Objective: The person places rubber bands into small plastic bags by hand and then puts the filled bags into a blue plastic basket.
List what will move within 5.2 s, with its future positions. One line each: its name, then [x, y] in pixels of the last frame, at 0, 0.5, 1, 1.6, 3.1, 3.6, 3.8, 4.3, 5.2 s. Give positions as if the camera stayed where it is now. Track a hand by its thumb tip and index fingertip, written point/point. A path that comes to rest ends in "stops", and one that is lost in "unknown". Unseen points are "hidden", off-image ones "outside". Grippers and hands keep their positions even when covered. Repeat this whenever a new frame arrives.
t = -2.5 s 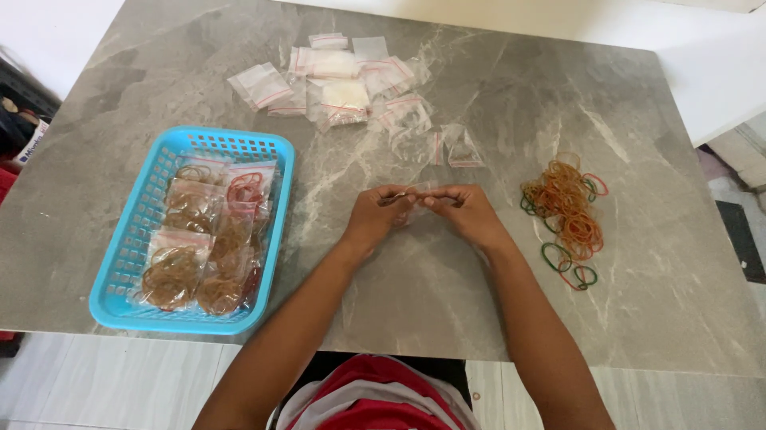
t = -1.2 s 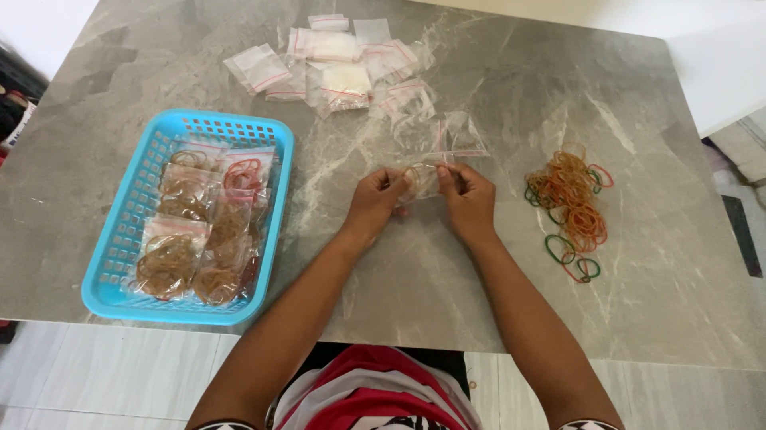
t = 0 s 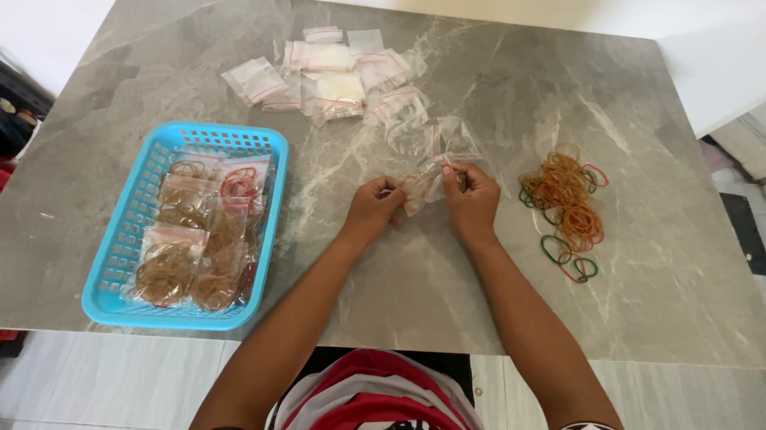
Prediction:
small clear zip bag with rubber bands: [424, 186] [408, 193] [411, 196] [426, 192] [504, 206] [505, 206] [506, 207] [505, 206] [499, 205]
small bunch of tan rubber bands: hidden hidden hidden hidden hidden hidden hidden [578, 164] [546, 177]
left hand: [404, 191]/[406, 193] [423, 208]/[401, 152] [430, 220]/[414, 171] [442, 210]/[424, 175] [498, 169]/[533, 192] [499, 169]/[534, 193] [500, 170]/[533, 195] [500, 170]/[534, 193] [489, 168]/[528, 186]
right hand: [445, 169]/[445, 165] [420, 187]/[419, 178] [414, 189]/[412, 182] [447, 177]/[444, 166] [559, 178]/[561, 175] [555, 175]/[559, 170] [550, 178]/[552, 172] [573, 168]/[579, 167] [550, 176]/[554, 169]

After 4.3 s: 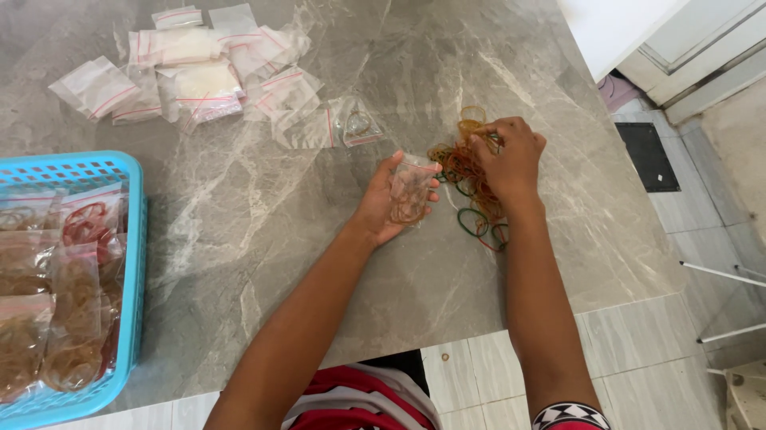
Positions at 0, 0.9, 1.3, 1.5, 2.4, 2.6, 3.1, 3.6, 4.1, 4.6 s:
small clear zip bag with rubber bands: [412, 190] [405, 189] [329, 181] [303, 192] [305, 193] [308, 193] [305, 195] [287, 190] stops
small bunch of tan rubber bands: [479, 131] [448, 151] [377, 192] [338, 192] [343, 183] [342, 182] [336, 187] [329, 189] [320, 213] [321, 199]
left hand: [397, 152]/[439, 170] [386, 152]/[431, 164] [309, 144]/[355, 153] [276, 153]/[323, 159] [283, 159]/[331, 169] [282, 159]/[328, 167] [280, 158]/[331, 168] [261, 153]/[311, 158] stops
right hand: [475, 136]/[481, 134] [451, 150]/[454, 140] [381, 186]/[381, 177] [334, 182]/[336, 175] [339, 175]/[342, 172] [339, 173]/[342, 170] [329, 177]/[332, 174] [347, 177]/[337, 178] [325, 215]/[326, 208] [325, 204]/[329, 195]

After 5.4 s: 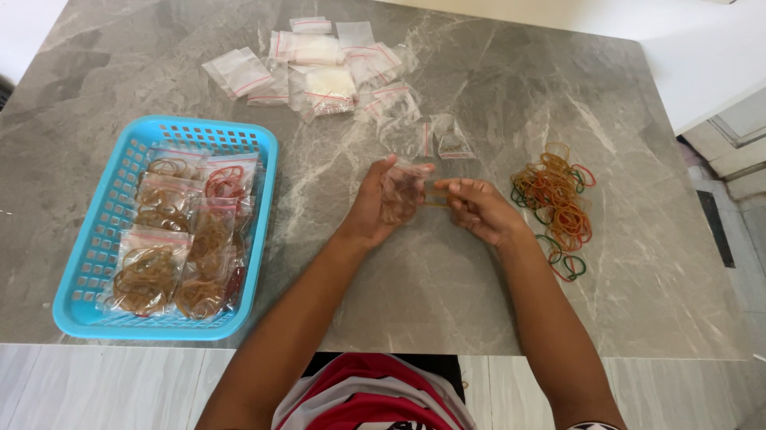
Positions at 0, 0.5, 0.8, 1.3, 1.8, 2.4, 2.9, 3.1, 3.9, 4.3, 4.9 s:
small clear zip bag with rubber bands: [402, 191] [401, 190] [401, 189] [398, 188] [400, 190] [399, 190] [411, 199] [418, 205] [420, 207] [406, 196] [412, 202]
small bunch of tan rubber bands: [434, 193] [432, 208] [426, 204] [419, 194] [419, 197] [437, 188] [453, 176] [451, 181] [450, 186] [468, 175] [469, 174]
left hand: [391, 154]/[430, 168] [390, 154]/[428, 166] [390, 155]/[426, 164] [387, 155]/[422, 163] [389, 156]/[424, 166] [390, 155]/[423, 165] [410, 165]/[431, 185] [427, 175]/[433, 196] [432, 180]/[431, 208] [398, 159]/[434, 184] [416, 172]/[436, 184]
right hand: [451, 186]/[438, 184] [440, 199]/[436, 213] [432, 197]/[422, 201] [425, 201]/[421, 193] [429, 200]/[424, 195] [437, 194]/[438, 193] [448, 176]/[449, 174] [447, 175]/[449, 172] [442, 189]/[440, 187] [469, 169]/[466, 172] [469, 170]/[466, 173]

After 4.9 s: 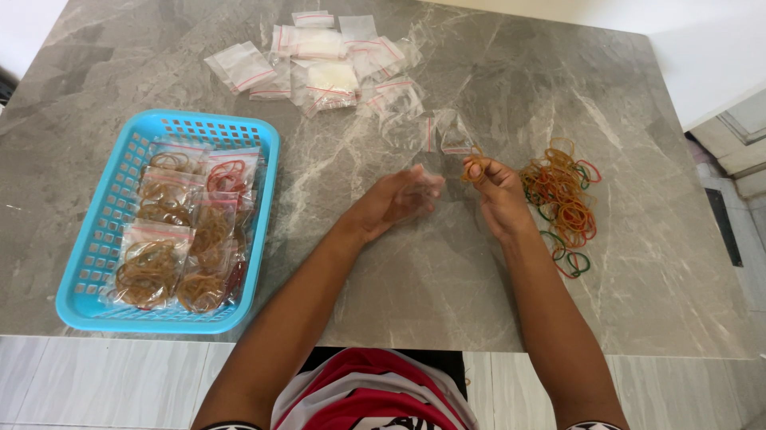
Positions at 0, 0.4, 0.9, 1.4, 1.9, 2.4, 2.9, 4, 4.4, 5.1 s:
small clear zip bag with rubber bands: [415, 197] [414, 197] [407, 188] [413, 191] [432, 199] [432, 202] [429, 206] [420, 205] stops
small bunch of tan rubber bands: [473, 170] [464, 174] [466, 176] [466, 175] [444, 197] [441, 202] [429, 208] hidden hidden hidden
left hand: [419, 167]/[440, 179] [407, 156]/[440, 186] [395, 150]/[432, 171] [415, 160]/[435, 173] [438, 195]/[443, 198] [445, 198]/[449, 203] [439, 186]/[440, 203] [433, 172]/[435, 200] stops
right hand: [473, 165]/[470, 168] [461, 171]/[459, 176] [463, 170]/[462, 175] [466, 170]/[462, 174] [433, 202]/[436, 203] [426, 205]/[425, 208] [438, 200]/[421, 203] [464, 186]/[426, 169] [444, 200]/[418, 179] [419, 218]/[428, 219]

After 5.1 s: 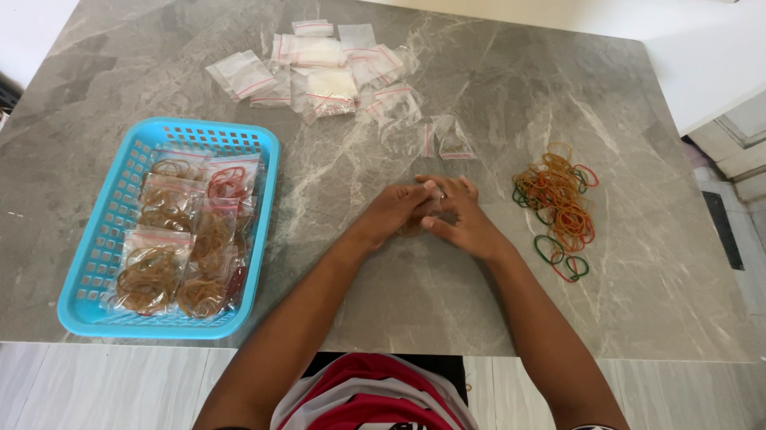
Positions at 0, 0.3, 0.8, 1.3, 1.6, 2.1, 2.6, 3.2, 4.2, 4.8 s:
small clear zip bag with rubber bands: [419, 211] [417, 213] [441, 215] [484, 200] stops
left hand: [432, 181]/[429, 209] [433, 174]/[440, 202] [437, 176]/[462, 194] [475, 161]/[502, 179] [466, 167]/[498, 181] stops
right hand: [417, 223]/[426, 223] [423, 214]/[427, 208] [498, 165]/[496, 158] [556, 182]/[571, 173] [547, 182]/[552, 174] [550, 179]/[553, 176] [553, 182]/[559, 177] [570, 182]/[575, 180] [606, 168]/[602, 154] [596, 170]/[597, 161]

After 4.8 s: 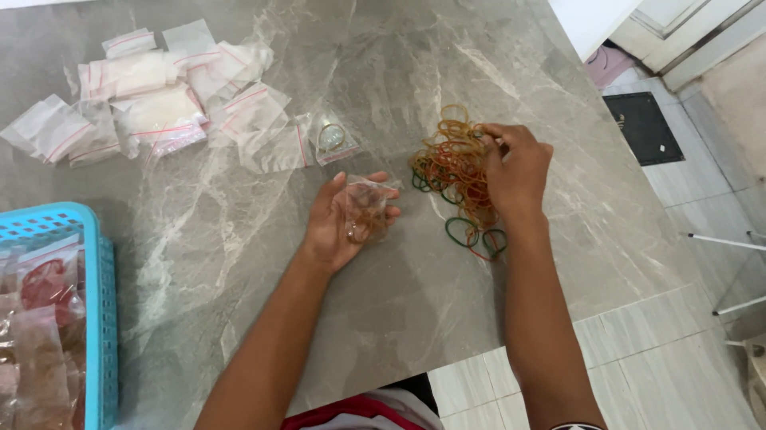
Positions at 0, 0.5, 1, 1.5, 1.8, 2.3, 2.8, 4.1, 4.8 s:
small clear zip bag with rubber bands: [366, 210] [345, 206] [276, 234] [263, 228] [270, 235] [275, 245] [279, 237] [285, 231] [289, 234]
small bunch of yellowish rubber bands: [476, 130] [391, 165] [297, 211] [292, 221] [303, 233] [314, 248] [306, 221] [334, 178] [315, 186]
left hand: [340, 175]/[386, 175] [316, 178]/[357, 160] [243, 206]/[287, 186] [227, 197]/[275, 183] [238, 204]/[285, 191] [244, 212]/[296, 198] [253, 204]/[295, 194] [239, 200]/[298, 195] [282, 213]/[305, 207]
right hand: [483, 137]/[480, 128] [403, 166]/[403, 152] [295, 208]/[295, 193] [306, 232]/[298, 215] [313, 228]/[311, 232] [314, 244]/[314, 245] [310, 224]/[316, 218] [335, 186]/[342, 181] [310, 193]/[312, 194]

